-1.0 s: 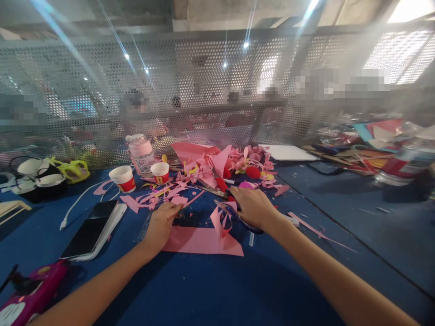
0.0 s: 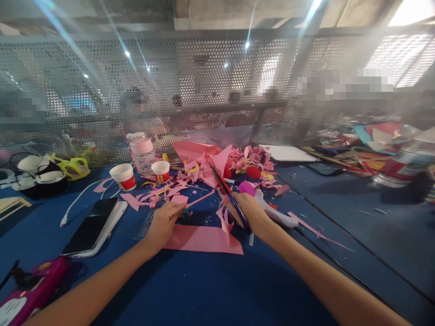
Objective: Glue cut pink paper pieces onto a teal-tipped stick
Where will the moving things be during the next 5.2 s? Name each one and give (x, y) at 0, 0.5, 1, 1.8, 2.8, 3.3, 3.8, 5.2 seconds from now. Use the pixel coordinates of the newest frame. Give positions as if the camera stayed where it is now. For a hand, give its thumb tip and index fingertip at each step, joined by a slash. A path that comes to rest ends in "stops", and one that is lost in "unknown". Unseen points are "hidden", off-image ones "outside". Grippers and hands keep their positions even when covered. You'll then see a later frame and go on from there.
blue-handled scissors: (230, 197) (225, 197) (213, 212) (214, 216) stops
thin pink paper stick: (198, 199) (195, 196) (190, 194) (200, 208) (203, 207) (203, 202) (202, 202) (206, 201)
pink paper scrap with round cutout: (224, 219) (222, 220) (208, 224) stops
left hand: (181, 210)/(190, 204) (180, 206)/(185, 202) (179, 206)/(183, 201) (188, 215)/(195, 212) (190, 218)/(193, 210) (187, 214)/(189, 208) (184, 213)/(187, 210) (187, 211)/(188, 207)
right hand: (226, 197)/(229, 203) (227, 201)/(233, 201) (221, 201)/(220, 198) (214, 201)/(209, 197) (214, 200)/(212, 196) (223, 191)/(221, 191) (222, 192)/(221, 195) (217, 196)/(219, 198)

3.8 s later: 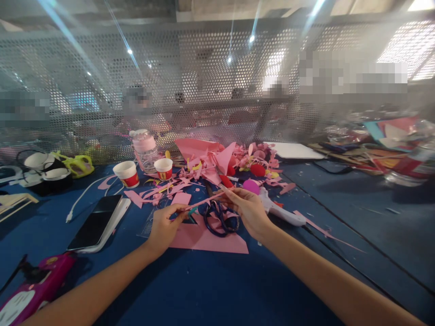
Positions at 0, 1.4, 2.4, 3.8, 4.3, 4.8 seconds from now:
blue-handled scissors: (217, 214) (217, 214) (216, 210) (215, 209) (219, 207) (224, 196)
thin pink paper stick: (206, 200) (209, 199) (186, 193) (175, 184) (186, 189) (207, 200)
left hand: (187, 211)/(190, 208) (190, 209)/(191, 205) (188, 207)/(185, 201) (182, 200)/(180, 197) (190, 207)/(190, 203) (202, 218)/(209, 214)
right hand: (226, 190)/(225, 193) (221, 194)/(223, 196) (219, 217)/(226, 207) (218, 215)/(227, 212) (224, 218)/(230, 212) (229, 204)/(234, 214)

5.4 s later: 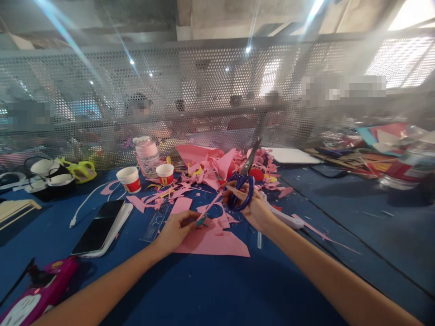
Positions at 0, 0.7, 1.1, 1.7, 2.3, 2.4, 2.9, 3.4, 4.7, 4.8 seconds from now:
blue-handled scissors: (245, 179) (240, 190) (242, 207) (230, 204) (230, 207) (230, 207) (229, 210) (229, 210) (234, 209) (234, 209)
thin pink paper stick: (211, 205) (196, 196) (194, 196) (194, 197) (196, 200) (196, 200) (196, 200) (196, 199) (200, 198) (200, 198)
left hand: (202, 221)/(207, 218) (190, 213)/(189, 207) (189, 212)/(188, 206) (188, 211)/(186, 200) (188, 213)/(189, 207) (188, 213)/(189, 208) (184, 212)/(187, 207) stops
right hand: (232, 187)/(227, 186) (229, 214)/(223, 194) (229, 202)/(223, 199) (221, 204)/(231, 205) (220, 206)/(231, 208) (220, 206)/(230, 208) (217, 209)/(231, 211) (217, 209)/(231, 211) (215, 206)/(228, 217) (216, 207)/(228, 217)

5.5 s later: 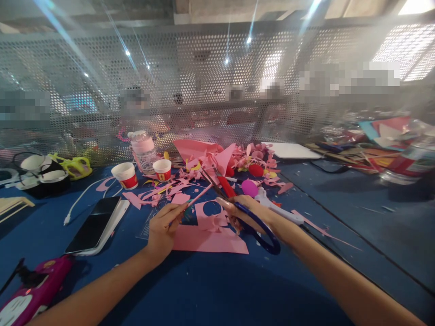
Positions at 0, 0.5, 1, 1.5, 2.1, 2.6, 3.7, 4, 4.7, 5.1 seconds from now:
blue-handled scissors: (235, 206) (234, 212) (234, 206) (231, 203) (223, 194) (218, 191) (226, 191) (227, 196) (226, 192) (219, 200)
thin pink paper stick: (199, 195) (200, 196) (200, 195) (198, 193) (195, 189) (197, 191) (194, 186) (178, 186) (177, 189) (208, 263)
left hand: (182, 212)/(190, 204) (181, 213)/(191, 205) (182, 213)/(190, 204) (183, 211)/(190, 202) (184, 202)/(192, 196) (184, 201)/(192, 198) (189, 207)/(190, 202) (185, 203)/(183, 200) (188, 206)/(186, 203) (195, 235)/(210, 234)
right hand: (219, 207)/(233, 222) (216, 219)/(234, 220) (217, 207)/(233, 217) (214, 206)/(233, 215) (212, 196)/(224, 207) (210, 190)/(222, 197) (216, 193)/(213, 192) (215, 204)/(217, 190) (226, 195)/(230, 201) (221, 203)/(226, 203)

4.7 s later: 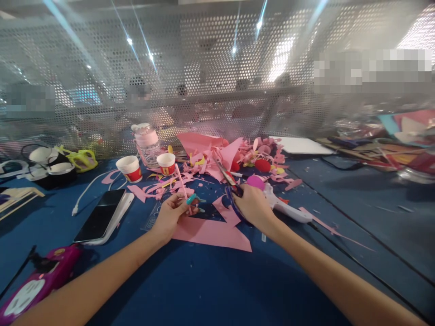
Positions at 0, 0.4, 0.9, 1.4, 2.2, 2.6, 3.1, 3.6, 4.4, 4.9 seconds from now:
blue-handled scissors: (233, 187) (225, 195) (222, 199) stops
thin pink paper stick: (181, 184) (210, 261) (202, 223) (196, 217) (212, 195) (204, 225) stops
small pink paper square: (182, 193) (182, 193) (182, 193) (182, 193) (185, 196) (191, 196) (204, 203) (206, 207) (195, 196) (195, 193)
left hand: (193, 200)/(190, 198) (200, 229)/(215, 230) (193, 209)/(202, 204) (190, 205)/(195, 192) (184, 201)/(183, 189) (177, 192)/(175, 184) (196, 206)/(191, 191) (206, 221)/(207, 213) (194, 202)/(192, 185) (194, 201)/(191, 184)
right hand: (231, 191)/(235, 196) (227, 198)/(232, 198) (215, 200)/(222, 204) (202, 219)/(208, 232) (213, 205)/(220, 221) (212, 201)/(218, 213) (213, 197)/(215, 205) (217, 193)/(219, 203) (222, 204)/(230, 196) (224, 205)/(233, 199)

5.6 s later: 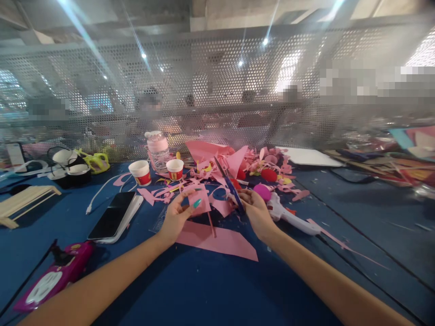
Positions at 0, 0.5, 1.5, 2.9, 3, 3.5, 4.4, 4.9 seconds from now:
blue-handled scissors: (232, 192) (240, 185) (242, 197) (235, 217) (235, 217) (234, 218) (232, 219) (235, 216)
small pink paper square: (199, 201) (192, 195) (195, 195) (203, 191) stops
pink paper scrap with round cutout: (222, 204) (216, 206) (219, 233) stops
left hand: (197, 203)/(195, 191) (197, 209)/(195, 201) (195, 202)/(191, 189) (201, 204)/(190, 179) stops
right hand: (233, 195)/(238, 192) (232, 196)/(234, 189) (233, 198)/(236, 201) (217, 217)/(227, 227) (217, 216)/(226, 226) (216, 215)/(223, 226) (218, 214)/(225, 226) (221, 213)/(226, 226)

